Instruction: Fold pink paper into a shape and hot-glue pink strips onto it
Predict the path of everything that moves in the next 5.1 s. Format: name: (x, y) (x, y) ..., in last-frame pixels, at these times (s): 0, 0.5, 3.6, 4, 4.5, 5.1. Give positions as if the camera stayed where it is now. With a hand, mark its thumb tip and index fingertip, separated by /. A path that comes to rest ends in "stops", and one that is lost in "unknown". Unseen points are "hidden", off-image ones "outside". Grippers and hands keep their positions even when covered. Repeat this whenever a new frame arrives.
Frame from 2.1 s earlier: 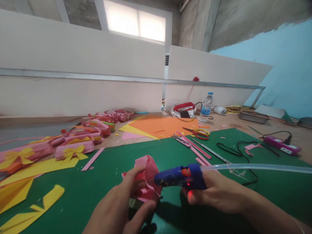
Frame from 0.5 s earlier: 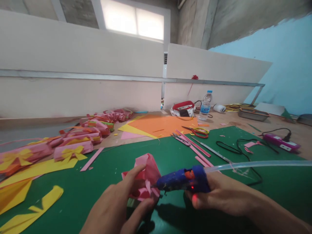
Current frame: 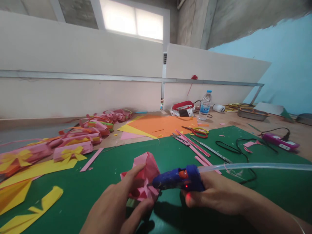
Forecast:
folded pink paper pouch: (145, 175) (145, 177) (143, 178) (144, 178) (145, 183) (149, 183)
blue hot glue gun: (181, 179) (182, 179) (198, 139) stops
left hand: (145, 196)/(142, 167) (146, 197)/(142, 167) (146, 185)/(147, 190) (146, 184)/(147, 192) (138, 178)/(146, 147) (150, 176)/(153, 158)
right hand: (185, 207)/(185, 204) (185, 209)/(188, 205) (158, 195)/(165, 199) (160, 193)/(169, 197) (158, 193)/(163, 198) (162, 190)/(162, 192)

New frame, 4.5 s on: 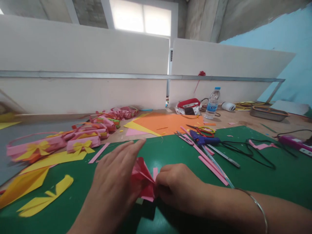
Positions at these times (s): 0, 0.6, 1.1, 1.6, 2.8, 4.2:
folded pink paper pouch: (144, 180) (149, 180) (151, 178) (152, 181) (149, 167) (138, 172)
left hand: (137, 174)/(146, 144) (150, 173)/(154, 155) (156, 183)/(158, 157) (147, 177)/(157, 150) (141, 157)/(138, 135) (132, 157)/(141, 138)
right hand: (157, 191)/(162, 196) (161, 188)/(161, 190) (154, 179)/(158, 178) (155, 186)/(155, 179) (162, 172)/(159, 172) (209, 143)/(202, 138)

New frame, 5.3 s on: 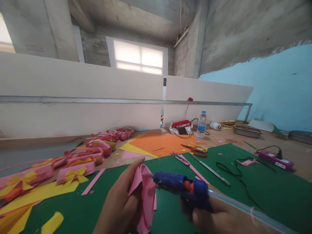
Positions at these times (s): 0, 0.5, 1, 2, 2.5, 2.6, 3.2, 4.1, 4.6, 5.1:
folded pink paper pouch: (145, 195) (141, 196) (143, 198) (145, 200) (146, 199) (146, 199) (148, 199) (152, 202) (144, 186) (151, 193)
blue hot glue gun: (184, 188) (182, 192) (180, 196) (197, 163) (202, 153) (204, 146) (211, 155) stops
left hand: (138, 181)/(144, 160) (139, 179)/(145, 160) (141, 189)/(149, 163) (139, 193)/(151, 166) unknown

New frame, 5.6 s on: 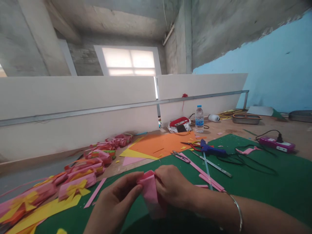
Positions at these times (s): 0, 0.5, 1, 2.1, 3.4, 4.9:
folded pink paper pouch: (152, 192) (155, 192) (154, 190) (159, 195) (159, 203) (158, 180)
left hand: (144, 185)/(145, 176) (144, 180)/(148, 175) (153, 182)/(161, 187) (153, 186)/(157, 182) (149, 191)/(152, 211) (149, 186)/(149, 189)
right hand: (155, 180)/(157, 188) (156, 182)/(161, 190) (153, 178)/(154, 183) (159, 179)/(164, 182) (155, 192)/(165, 194) (164, 176)/(151, 170)

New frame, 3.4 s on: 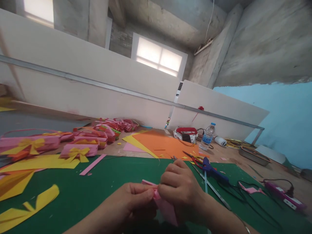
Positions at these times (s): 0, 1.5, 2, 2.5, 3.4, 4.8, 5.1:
folded pink paper pouch: (163, 204) (166, 180) (158, 175) (151, 170) (147, 180) (147, 185) (149, 183)
left hand: (161, 188)/(154, 210) (154, 183)/(152, 185) unknown
right hand: (160, 191)/(167, 197) (176, 179)/(166, 168) (178, 149)/(170, 151) (162, 170)/(159, 172) (159, 185)/(155, 187) (155, 194)/(159, 195) (154, 194)/(159, 194)

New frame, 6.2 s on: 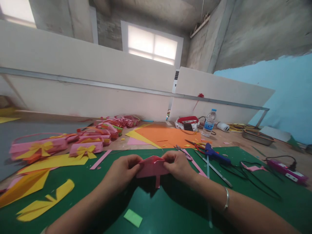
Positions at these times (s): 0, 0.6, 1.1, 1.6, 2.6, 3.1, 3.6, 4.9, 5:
folded pink paper pouch: (153, 167) (151, 171) (151, 171) (149, 169) (155, 170) (153, 165) (154, 165) (156, 177) (156, 177)
left hand: (145, 163)/(145, 169) (142, 171)/(148, 169) (145, 169)/(149, 169) (140, 164)/(144, 164) (153, 166)/(150, 153) (149, 160)/(150, 166) (149, 158)/(152, 154) (154, 163)/(153, 164) (153, 162)/(152, 163)
right hand: (163, 164)/(159, 165) (161, 174)/(161, 170) (160, 169)/(156, 167) (164, 167)/(153, 167) (151, 166)/(155, 170) (158, 163)/(160, 163) (161, 156)/(164, 165) (162, 166)/(156, 164) (163, 166)/(157, 162)

